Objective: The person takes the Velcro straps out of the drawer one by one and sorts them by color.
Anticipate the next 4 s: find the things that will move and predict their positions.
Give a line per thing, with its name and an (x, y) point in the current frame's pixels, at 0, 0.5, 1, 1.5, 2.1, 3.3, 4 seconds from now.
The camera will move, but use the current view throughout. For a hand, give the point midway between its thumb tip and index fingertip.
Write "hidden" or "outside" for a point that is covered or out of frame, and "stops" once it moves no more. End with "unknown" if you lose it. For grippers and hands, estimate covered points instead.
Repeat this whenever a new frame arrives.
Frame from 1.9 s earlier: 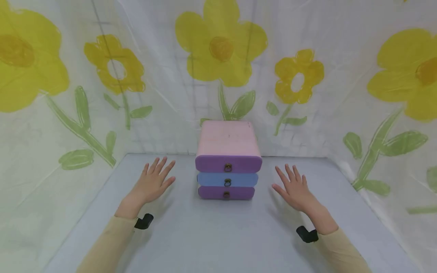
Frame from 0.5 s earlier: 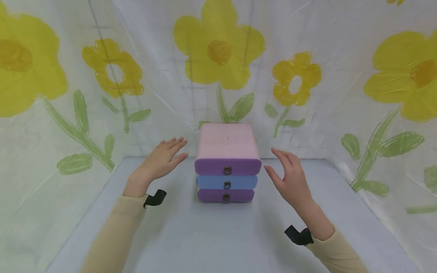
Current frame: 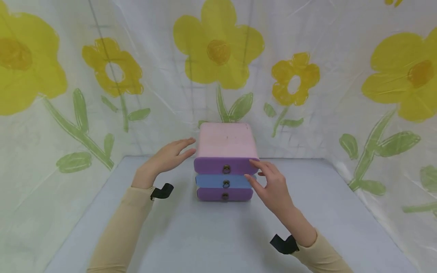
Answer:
purple top drawer: (227, 165) (227, 165) (227, 165) (227, 165) (227, 165) (227, 172) (227, 177)
right hand: (245, 170) (232, 176) (226, 176) (224, 175) (223, 175) (224, 185) (223, 192)

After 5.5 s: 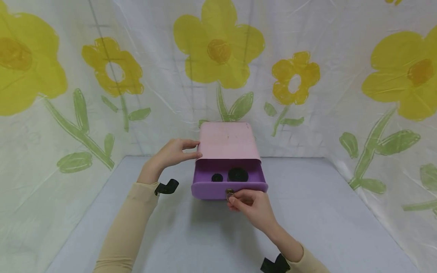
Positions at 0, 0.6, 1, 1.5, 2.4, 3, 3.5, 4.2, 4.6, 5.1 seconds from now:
right hand: (227, 201) (227, 205) (227, 207) (227, 208) (241, 210) (264, 193) (258, 176) (239, 174) (235, 175) (233, 180)

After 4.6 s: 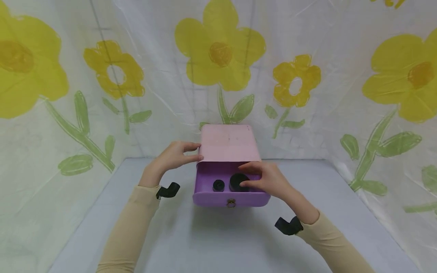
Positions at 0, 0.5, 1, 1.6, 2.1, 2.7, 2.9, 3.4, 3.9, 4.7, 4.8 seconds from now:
large black Velcro roll: (239, 183) (239, 183) (240, 183) (241, 182) (244, 180) (255, 176) (260, 174) (272, 172) (280, 174) (283, 177) (284, 178)
right hand: (237, 177) (235, 182) (236, 184) (237, 183) (240, 181) (251, 176) (256, 174) (267, 172) (276, 173) (279, 176) (279, 176)

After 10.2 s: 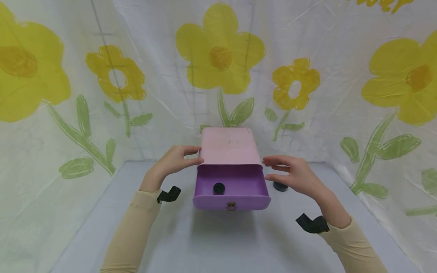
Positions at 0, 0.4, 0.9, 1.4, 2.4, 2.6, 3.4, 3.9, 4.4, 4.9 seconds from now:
small black Velcro roll: (218, 189) (218, 189) (218, 189) (218, 189) (218, 189) (219, 188) (225, 186) (234, 183) (242, 179) (252, 175)
right hand: (262, 170) (249, 174) (231, 179) (221, 186) (216, 189) (216, 189) (221, 189) (230, 185) (239, 182) (249, 177)

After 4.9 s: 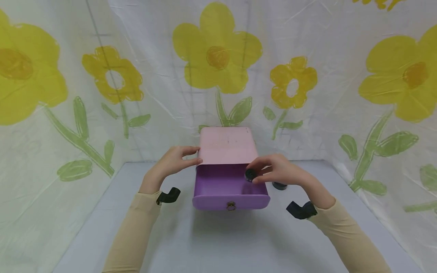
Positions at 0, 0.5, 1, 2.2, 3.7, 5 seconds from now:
small black Velcro roll: (251, 174) (262, 171) (273, 173) (290, 177) (295, 180) (293, 183)
right hand: (248, 176) (259, 172) (270, 173) (288, 177) (292, 180) (290, 183)

